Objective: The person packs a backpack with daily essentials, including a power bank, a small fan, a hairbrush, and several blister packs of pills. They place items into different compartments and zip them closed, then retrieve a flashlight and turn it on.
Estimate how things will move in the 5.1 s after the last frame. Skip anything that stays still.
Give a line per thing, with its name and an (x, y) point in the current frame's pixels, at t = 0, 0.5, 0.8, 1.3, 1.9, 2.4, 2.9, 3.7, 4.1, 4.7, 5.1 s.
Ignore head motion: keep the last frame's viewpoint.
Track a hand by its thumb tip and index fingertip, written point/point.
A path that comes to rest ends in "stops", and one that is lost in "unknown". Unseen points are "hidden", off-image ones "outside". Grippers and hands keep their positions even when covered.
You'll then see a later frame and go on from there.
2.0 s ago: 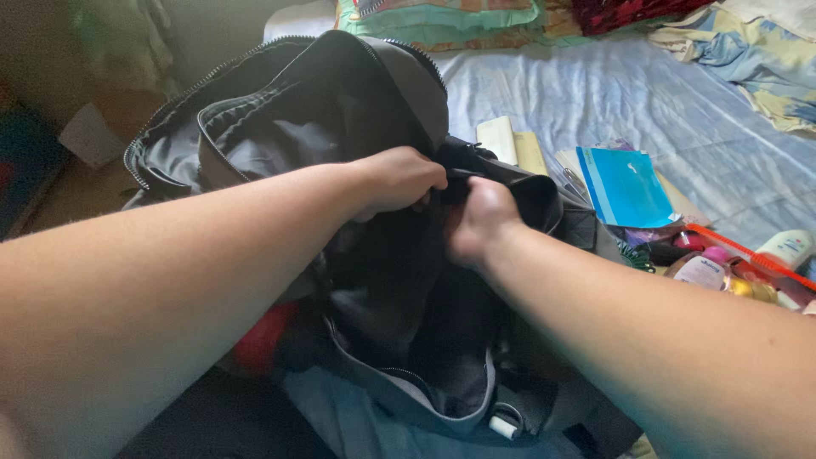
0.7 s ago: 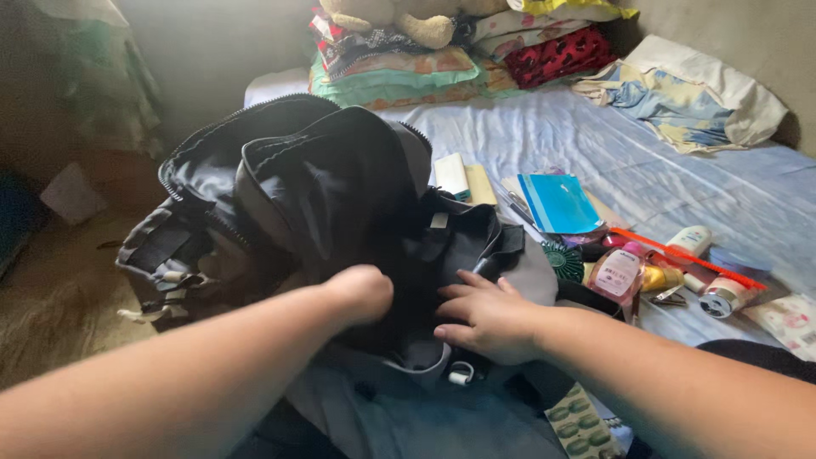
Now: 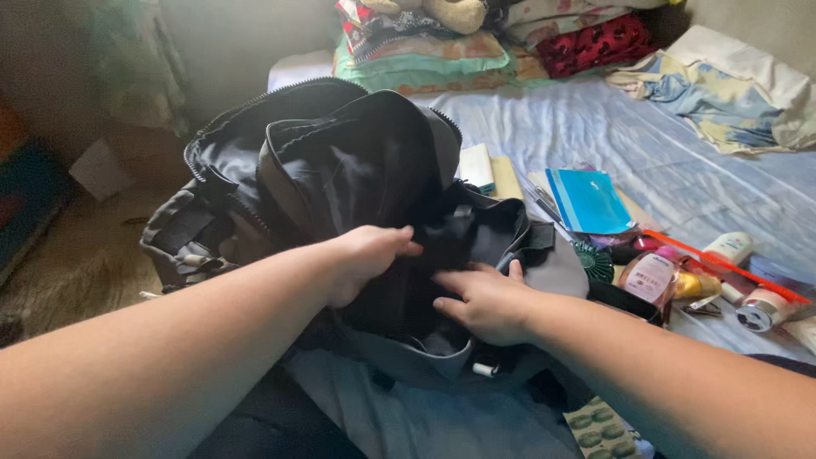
gray and black backpack: (363, 236) (334, 230) (341, 233) (362, 254) (367, 249) (355, 231) (355, 235) (357, 238) (354, 235) (362, 238) (369, 235)
cream power bank: (506, 179) (506, 179) (506, 179) (506, 179) (506, 179) (536, 183) (603, 187) (670, 212) (652, 223) (610, 217) (519, 217)
white power bank with teal end: (477, 168) (477, 168) (477, 168) (477, 168) (474, 153) (503, 194) (503, 194) (503, 194) (503, 194) (503, 194) hidden
left hand: (408, 232)/(408, 255) (434, 274)/(416, 236) (443, 253)/(426, 247) (442, 213)/(445, 230) (446, 209)/(443, 229) (454, 233)/(438, 235) (509, 239)/(481, 237) (496, 233)/(502, 252) (484, 272)/(480, 261) (406, 231)/(400, 211) (407, 202)/(423, 194)
right hand: (434, 304)/(433, 270) (506, 210)/(498, 217) (523, 181)/(519, 179) (480, 156)/(523, 168) (481, 177)/(484, 187) (530, 222)/(537, 237) (611, 194)/(600, 206) (558, 261)/(533, 258) (575, 252)/(564, 253) (561, 217)/(551, 223) (493, 216)/(496, 223)

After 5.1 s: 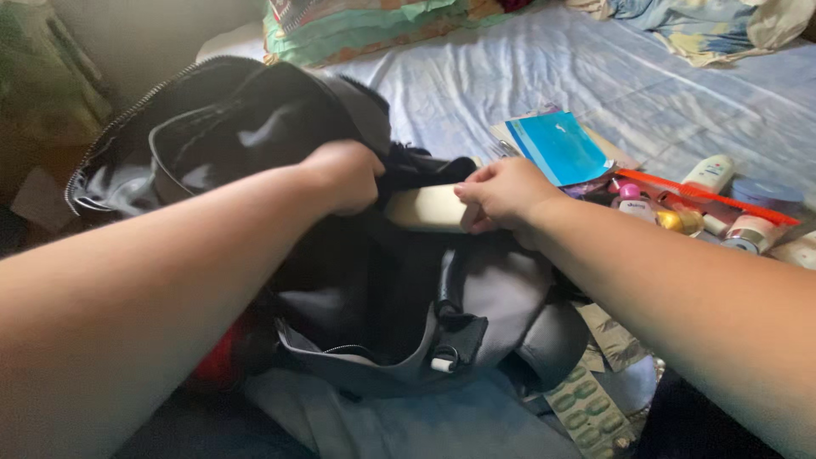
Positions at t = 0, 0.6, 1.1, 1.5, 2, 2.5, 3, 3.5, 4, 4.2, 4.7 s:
gray and black backpack: (325, 229) (316, 222) (317, 216) (312, 226) (313, 227) (327, 223) (315, 223) (306, 235) (299, 241) (304, 238) (298, 232)
cream power bank: (431, 209) (398, 187) (394, 182) hidden hidden hidden hidden hidden hidden hidden hidden
white power bank with teal end: hidden hidden hidden hidden hidden hidden (515, 155) (600, 128) (599, 177) (611, 166) (581, 178)
left hand: (359, 187)/(378, 174) (369, 185)/(381, 153) (377, 176)/(385, 145) (388, 196)/(388, 156) (384, 209)/(397, 172) (483, 269)/(457, 223) (446, 265)/(441, 251) (426, 289)/(422, 264) (352, 352)/(381, 326) (327, 324)/(337, 307) (269, 285)/(292, 217)
right hand: (453, 187)/(459, 193) (424, 168)/(425, 171) (412, 177)/(405, 176) (407, 192)/(403, 194) (420, 160)/(411, 160) (493, 200)/(497, 201) (529, 153)/(534, 163) (625, 157)/(593, 175) (636, 207)/(586, 224) (646, 201)/(596, 219) (628, 196)/(600, 224)

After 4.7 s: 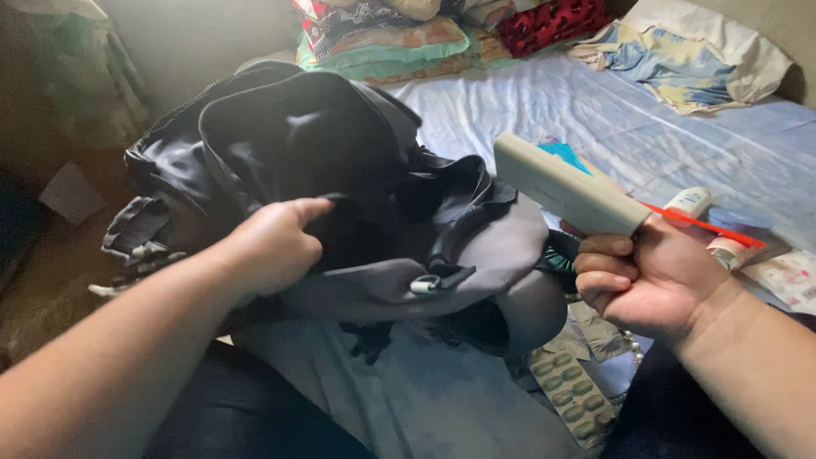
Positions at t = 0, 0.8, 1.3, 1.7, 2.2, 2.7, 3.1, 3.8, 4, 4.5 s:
gray and black backpack: (331, 217) (318, 222) (322, 224) (319, 225) (315, 225) (325, 224) (327, 224) (336, 235) (339, 235) (344, 237)
white power bank with teal end: (570, 186) (397, 236) hidden hidden hidden hidden hidden hidden hidden hidden
left hand: (305, 256)/(326, 205) (318, 244)/(338, 192) (344, 277)/(365, 219) (357, 282)/(369, 222) (354, 279)/(375, 216) (363, 282)/(386, 221) (370, 283)/(391, 220) (414, 319)/(395, 280) (413, 323)/(396, 297) (345, 161)/(318, 105)
right hand: (607, 202)/(584, 223) (417, 196)/(422, 222) (346, 252)/(341, 261) (374, 249)/(360, 252) (369, 256)/(355, 272) (345, 242)/(326, 263) (367, 244)/(343, 260) (410, 292)/(410, 264) (415, 302)/(419, 275) (430, 294)/(432, 262)

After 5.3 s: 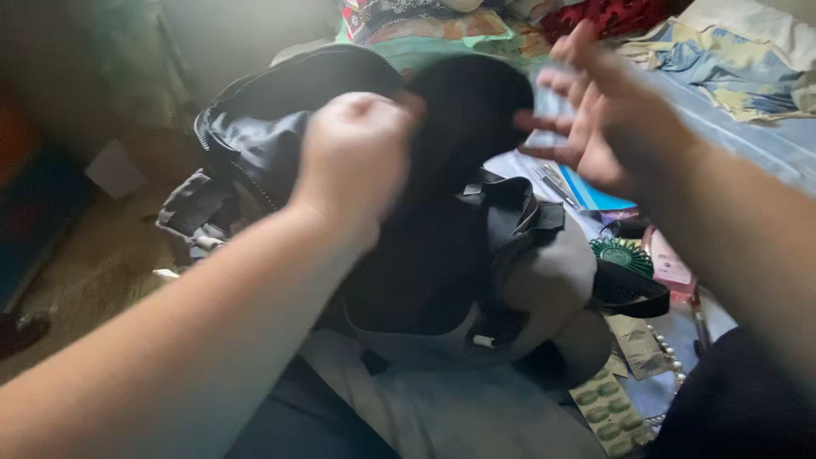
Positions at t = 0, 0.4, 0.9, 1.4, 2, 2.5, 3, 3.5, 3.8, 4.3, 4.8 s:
gray and black backpack: (389, 236) (378, 225) (366, 221) (356, 231) (373, 229) (363, 227) (361, 236) (365, 240) (373, 231) (371, 214) (357, 162)
left hand: (400, 94)/(400, 116) (320, 72)/(331, 86) (480, 314)/(441, 250) (510, 283)/(509, 283) (264, 140)/(188, 135) (242, 70)/(241, 89) (443, 293)/(432, 266) (442, 338)/(443, 235) (462, 370)/(465, 262) (423, 276)/(435, 252) (379, 115)/(382, 124)
right hand: (575, 50)/(554, 60) (476, 317)/(476, 299) (493, 322)/(527, 300) (524, 221)/(536, 183) (486, 263)/(497, 243) (403, 311)/(390, 238) (517, 149)/(480, 158) (481, 236)/(526, 161) (496, 237)/(528, 190) (505, 162)/(519, 154) (536, 122)/(539, 132)

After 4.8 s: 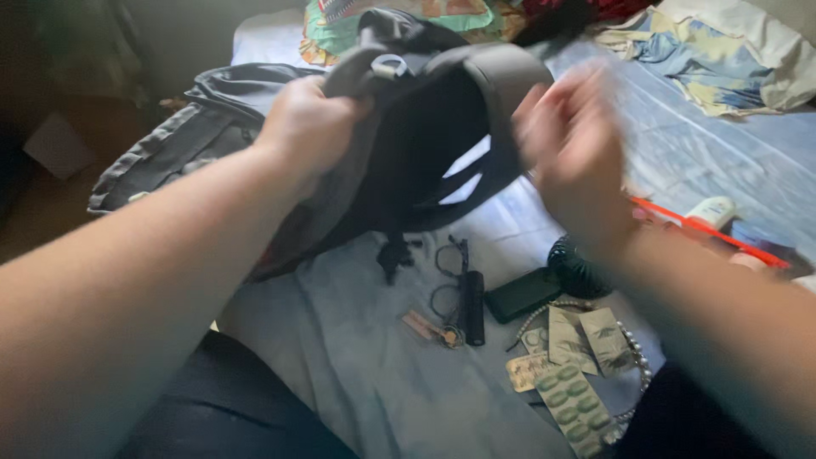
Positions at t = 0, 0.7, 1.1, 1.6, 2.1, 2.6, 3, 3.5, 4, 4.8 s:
gray and black backpack: (344, 147) (344, 158) (360, 207) (356, 219) (361, 227) (341, 232) (336, 230) (326, 225) (341, 220) (350, 226)
small green handheld fan: (555, 280) (584, 229) (590, 197) stops
dark-framed eyeglasses: (449, 280) (510, 241) (520, 231) (534, 219) (549, 205) (549, 205) (549, 205) (549, 205) (549, 205) (582, 204)
black flashlight: (473, 307) (535, 256) hidden hidden hidden hidden hidden hidden hidden hidden
pearl and cream headbands: (641, 363) (618, 300) (638, 375) stops
left hand: (370, 96)/(373, 106) (368, 116)/(373, 121) (407, 299)/(413, 272) (403, 265)/(393, 246) (267, 114)/(267, 107) (395, 159)/(414, 135) (477, 332)/(490, 297) (397, 261)/(406, 230) (371, 269)/(382, 211) (355, 274)/(371, 217)
right hand: (541, 112)/(543, 123) (493, 300)/(479, 266) (553, 269)/(531, 232) (551, 193)/(543, 181) (476, 250)/(487, 184) (499, 207)/(476, 220) (488, 213)/(484, 222) (445, 264)/(438, 236) (546, 249)/(544, 225) (595, 193)/(584, 200)

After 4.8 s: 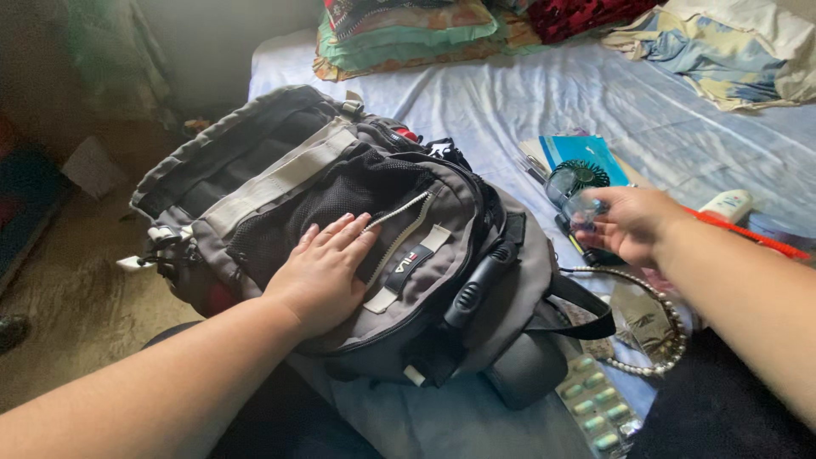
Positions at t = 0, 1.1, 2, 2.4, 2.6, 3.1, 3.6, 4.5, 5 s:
gray and black backpack: (351, 236) (351, 245) (336, 239) (338, 240) (334, 230) (337, 232) (335, 230) (329, 239) (330, 240)
dark-framed eyeglasses: (575, 204) (439, 189) hidden hidden hidden hidden hidden hidden hidden
pearl and cream headbands: (675, 342) (675, 342) (675, 342) (675, 342) (675, 342) (675, 342) (662, 356) (682, 205) (447, 272)
left hand: (358, 281)/(372, 227) (371, 225)/(412, 148) (390, 250)/(421, 202) (405, 286)/(434, 201) (409, 288)/(423, 243) (410, 263)/(408, 198) (514, 311)/(520, 270) (435, 272)/(434, 250) (350, 229)/(371, 200)
right hand: (593, 193)/(583, 201) (465, 166)/(463, 180) (429, 189)/(421, 194) (435, 203)/(432, 213) (434, 221)/(433, 231) (599, 183)/(592, 184) (629, 293)/(626, 279) (692, 129)/(685, 141) (530, 217)/(525, 224)

